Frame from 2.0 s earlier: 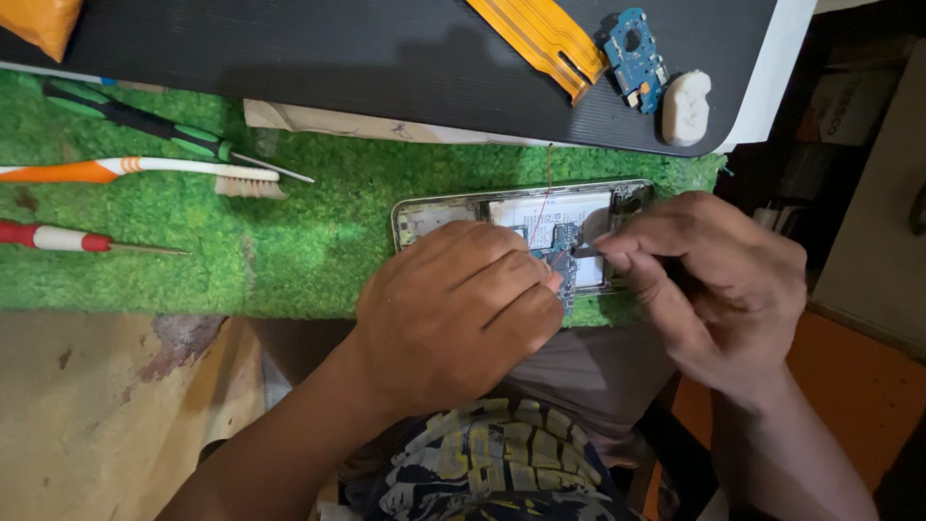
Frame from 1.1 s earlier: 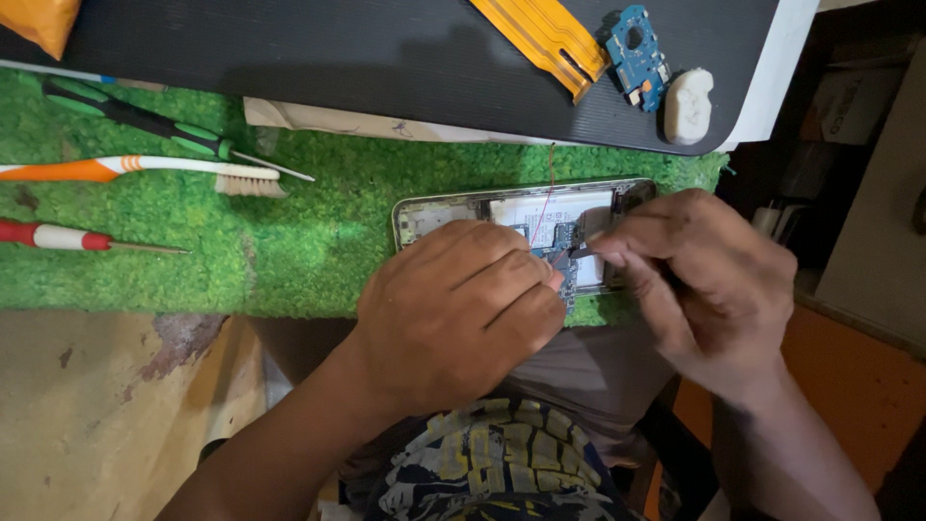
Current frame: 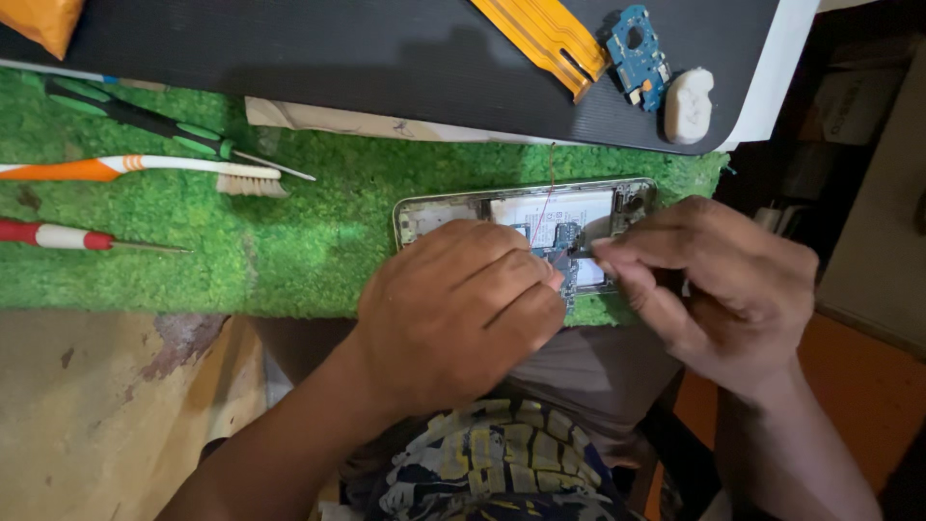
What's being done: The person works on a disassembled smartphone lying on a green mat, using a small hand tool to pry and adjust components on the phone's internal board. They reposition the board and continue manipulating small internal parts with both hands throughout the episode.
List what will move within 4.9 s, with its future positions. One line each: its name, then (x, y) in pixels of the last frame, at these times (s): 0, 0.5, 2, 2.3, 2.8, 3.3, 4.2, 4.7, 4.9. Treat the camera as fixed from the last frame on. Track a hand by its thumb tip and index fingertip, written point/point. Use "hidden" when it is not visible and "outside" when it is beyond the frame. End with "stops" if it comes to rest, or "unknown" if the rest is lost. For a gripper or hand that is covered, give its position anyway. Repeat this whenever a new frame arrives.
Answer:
small blue-handled metal pry blade: (599, 255) (598, 253) (589, 263) (584, 268) (587, 270) (589, 266) (594, 258) stops
left hand: (553, 312)/(559, 298) (546, 317)/(546, 302) (545, 273)/(526, 280) (547, 279)/(526, 283) (546, 293)/(542, 286) (549, 300)/(544, 288) stops
right hand: (612, 264)/(622, 255) (607, 271)/(622, 261) (591, 280)/(590, 258) (585, 275)/(584, 264) (589, 274)/(587, 262) (588, 272)/(591, 261) (588, 272)/(598, 267) (596, 270)/(598, 256) (598, 267)/(601, 256)

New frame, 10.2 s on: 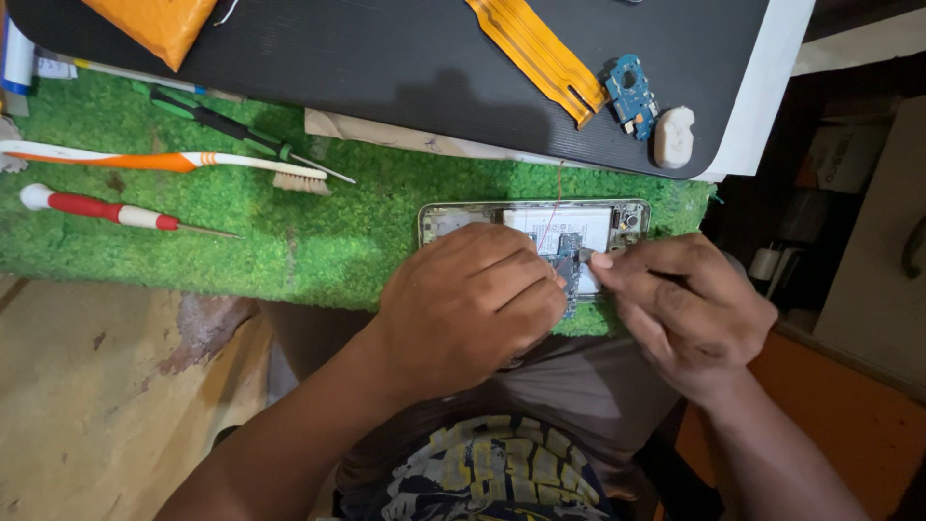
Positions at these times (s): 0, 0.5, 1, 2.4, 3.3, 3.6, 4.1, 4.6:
right hand: (598, 279)/(603, 268) (602, 282)/(603, 264) (601, 284)/(602, 266) (617, 268)/(611, 250) (615, 265)/(615, 248) (616, 264)/(615, 250) stops

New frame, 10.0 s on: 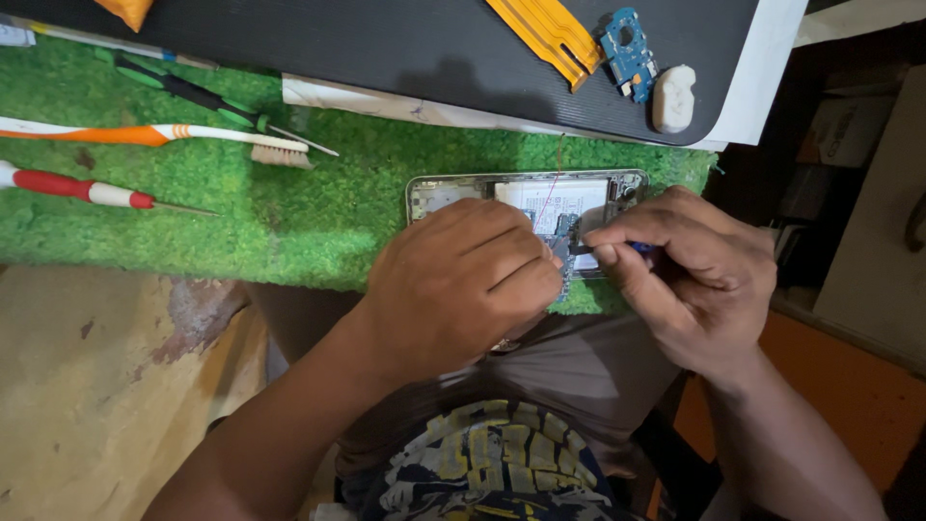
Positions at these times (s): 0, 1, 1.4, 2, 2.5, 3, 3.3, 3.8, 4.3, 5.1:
small blue-handled metal pry blade: (599, 246) (600, 244) (602, 242) (603, 243) (607, 239) (614, 220) stops
right hand: (606, 247)/(602, 231) (606, 240)/(603, 228) (608, 237)/(605, 226) (609, 239)/(606, 227) (615, 235)/(613, 221) (626, 223)/(625, 208) (620, 223)/(619, 211) stops

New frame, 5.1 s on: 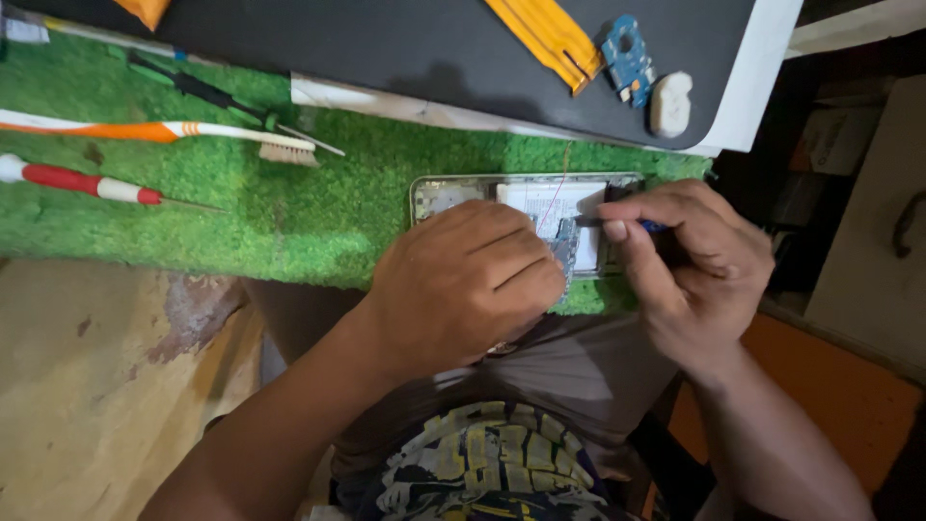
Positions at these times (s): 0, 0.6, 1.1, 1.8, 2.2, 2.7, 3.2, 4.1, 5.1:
blue phone motherboard with thin red wire: (557, 258) (551, 255) (548, 250) (546, 250) (548, 250) (548, 251) (548, 250) (542, 240) (542, 240)
small blue-handled metal pry blade: (606, 221) (600, 220) (593, 223) (606, 244) (578, 263) (587, 249) (591, 244) (579, 247) (578, 246)
left hand: (543, 297)/(535, 284) (538, 291)/(538, 280) (533, 277)/(536, 266) (541, 272)/(522, 274) (530, 279)/(527, 271) (538, 274)/(529, 274) (542, 272)/(524, 275) (527, 250)/(535, 238) (525, 253)/(547, 204)
right hand: (615, 223)/(614, 213) (615, 220)/(611, 205) (603, 225)/(597, 207) (613, 246)/(607, 232) (575, 278)/(582, 268) (581, 261)/(587, 251) (591, 256)/(596, 243) (580, 256)/(582, 247) (583, 255)/(584, 243)

